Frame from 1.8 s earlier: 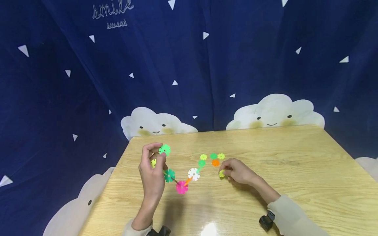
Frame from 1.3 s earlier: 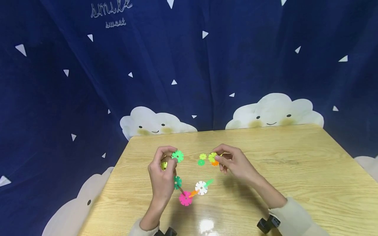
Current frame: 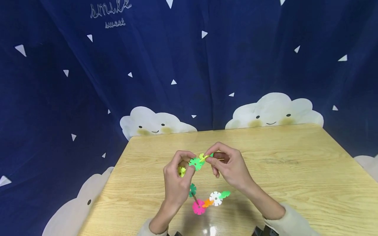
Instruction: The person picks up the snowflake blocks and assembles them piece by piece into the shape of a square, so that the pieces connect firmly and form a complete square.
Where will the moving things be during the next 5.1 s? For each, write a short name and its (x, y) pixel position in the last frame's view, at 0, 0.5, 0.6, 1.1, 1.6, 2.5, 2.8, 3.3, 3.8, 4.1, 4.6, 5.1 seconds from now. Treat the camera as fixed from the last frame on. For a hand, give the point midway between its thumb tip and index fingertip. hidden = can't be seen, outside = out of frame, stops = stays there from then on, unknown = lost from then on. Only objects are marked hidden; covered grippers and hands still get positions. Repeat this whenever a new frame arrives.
multicolored snowflake block chain: (193, 190) (196, 192) (197, 193) (197, 192) (204, 192) (179, 184) (171, 182) (169, 183) (170, 184) (171, 185) (177, 186) (181, 187)
yellow snowflake block: (204, 157) (206, 162) (206, 162) (207, 160) (204, 161) (181, 152) (173, 149) (172, 150) (172, 151) (175, 152) (181, 152) (186, 153)
orange snowflake block: (215, 162) (215, 162) (215, 162) (215, 162) (215, 162) (215, 162) (215, 162) (215, 162) (215, 163) (217, 165) (221, 168) (216, 156)
left hand: (195, 162) (198, 164) (198, 165) (200, 164) (204, 160) (180, 152) (172, 151) (171, 151) (171, 152) (174, 153) (181, 153) (185, 154)
right hand: (207, 159) (210, 162) (208, 162) (210, 159) (206, 162) (219, 143) (220, 147) (216, 160) (216, 163) (217, 165) (221, 168) (217, 155)

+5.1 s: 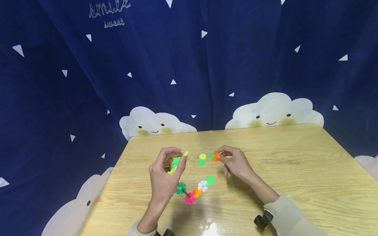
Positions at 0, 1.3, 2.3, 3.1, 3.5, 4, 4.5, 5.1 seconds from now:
multicolored snowflake block chain: (181, 187) (187, 191) (191, 194) (193, 193) (200, 194) (195, 190) (179, 186) (170, 186)
yellow snowflake block: (185, 154) (194, 160) (199, 164) (199, 163) (197, 167) (185, 162) hidden hidden
orange snowflake block: (216, 157) (210, 152) (205, 156) (204, 157) (200, 158) (187, 153) (166, 150) (158, 150)
left hand: (185, 155) (197, 161) (202, 164) (201, 162) (204, 159) (193, 152) (170, 149) (160, 148)
right hand: (217, 156) (211, 150) (207, 154) (207, 155) (203, 155) (214, 140) (216, 143) (222, 154)

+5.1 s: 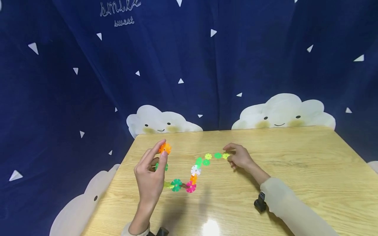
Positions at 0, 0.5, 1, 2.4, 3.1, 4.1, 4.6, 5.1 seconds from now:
multicolored snowflake block chain: (177, 185) (180, 184) (182, 186) (201, 188) (207, 191) (217, 194) (221, 194) (224, 194)
orange snowflake block: (165, 149) (169, 149) (171, 149) (186, 147) (194, 149) (200, 153) stops
yellow snowflake block: (226, 156) (227, 159) (232, 162) (209, 149) (205, 150) (210, 153) stops
left hand: (167, 147) (171, 146) (174, 147) (189, 145) (196, 147) (201, 150) (204, 148) (205, 151)
right hand: (228, 155) (228, 159) (230, 163) (210, 149) (207, 153) (211, 157) stops

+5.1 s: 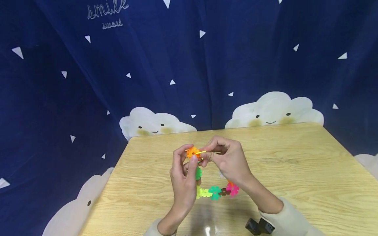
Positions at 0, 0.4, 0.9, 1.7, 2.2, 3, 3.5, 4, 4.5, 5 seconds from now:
multicolored snowflake block chain: (215, 193) (214, 196) (210, 194) (179, 179) (176, 179) (180, 181) (191, 183) (199, 186) stops
orange snowflake block: (193, 154) (187, 160) (179, 159) (148, 154) (143, 155) (149, 155) (162, 154) (172, 155) stops
yellow snowflake block: (201, 152) (197, 157) (190, 155) (158, 149) (154, 150) (159, 150) (173, 150) (184, 151) stops
green snowflake block: hidden hidden hidden (212, 155) (212, 155) (219, 161) (209, 145) (195, 141) (194, 147) (194, 147)
left hand: (196, 151) (196, 153) (187, 153) (155, 149) (150, 149) (155, 149) (169, 149) (180, 150) stops
right hand: (203, 155) (198, 159) (197, 152) (214, 147) (212, 155) (219, 161) (210, 145) (196, 142) (195, 148) (193, 146)

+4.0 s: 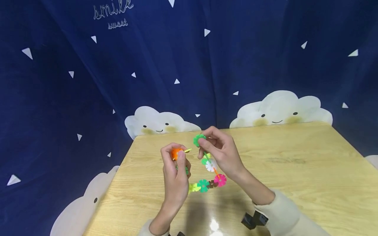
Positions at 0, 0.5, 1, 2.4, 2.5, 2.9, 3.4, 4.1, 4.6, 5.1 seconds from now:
multicolored snowflake block chain: (203, 186) (204, 186) (205, 187) (209, 188) (210, 188) (215, 193) (212, 193) (205, 190) (193, 189) (190, 189)
orange snowflake block: (177, 154) (176, 154) (177, 154) (180, 158) (181, 158) (183, 167) (179, 166) (171, 166) (159, 167) (155, 166)
yellow snowflake block: (188, 150) (187, 150) (189, 150) (191, 154) (192, 154) (188, 158) (183, 164) (173, 166) (161, 166) (158, 165)
green snowflake block: (200, 140) (199, 146) (198, 146) (197, 151) (198, 151) (195, 156) (191, 156) (185, 156) (173, 157) (170, 157)
left hand: (185, 149) (183, 148) (186, 149) (189, 153) (190, 153) (194, 151) (194, 151) (185, 150) (173, 151) (170, 150)
right hand: (200, 142) (199, 147) (198, 145) (198, 151) (198, 150) (195, 156) (202, 143) (199, 143) (208, 147) (206, 159)

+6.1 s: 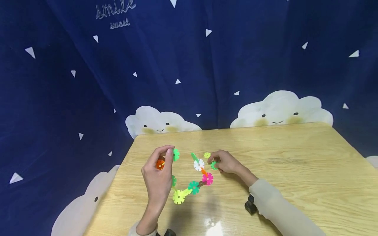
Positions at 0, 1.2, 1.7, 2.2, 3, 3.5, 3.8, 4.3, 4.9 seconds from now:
multicolored snowflake block chain: (194, 187) (197, 187) (203, 190) (210, 193) (211, 194) (215, 192) (217, 192) (218, 194) (214, 194)
orange snowflake block: (160, 164) (164, 163) (170, 163) (177, 164) (179, 165) (181, 167) (184, 168) (183, 169) (181, 171)
yellow snowflake block: (163, 163) (167, 162) (173, 163) (180, 164) (182, 164) (184, 165) (187, 167) hidden hidden
green snowflake block: (175, 155) (179, 154) (185, 155) (193, 156) (196, 157) (197, 159) (200, 159) (200, 160) (188, 163)
green snowflake block: (213, 166) (226, 149) (213, 146) (201, 148) (201, 151) (202, 154) (203, 154) (204, 154) hidden
left hand: (174, 149) (179, 148) (185, 149) (193, 150) (195, 152) (197, 153) stops
right hand: (213, 164) (226, 147) (215, 143) (205, 148) (205, 152) (209, 154) (210, 154) (207, 153) (197, 157)

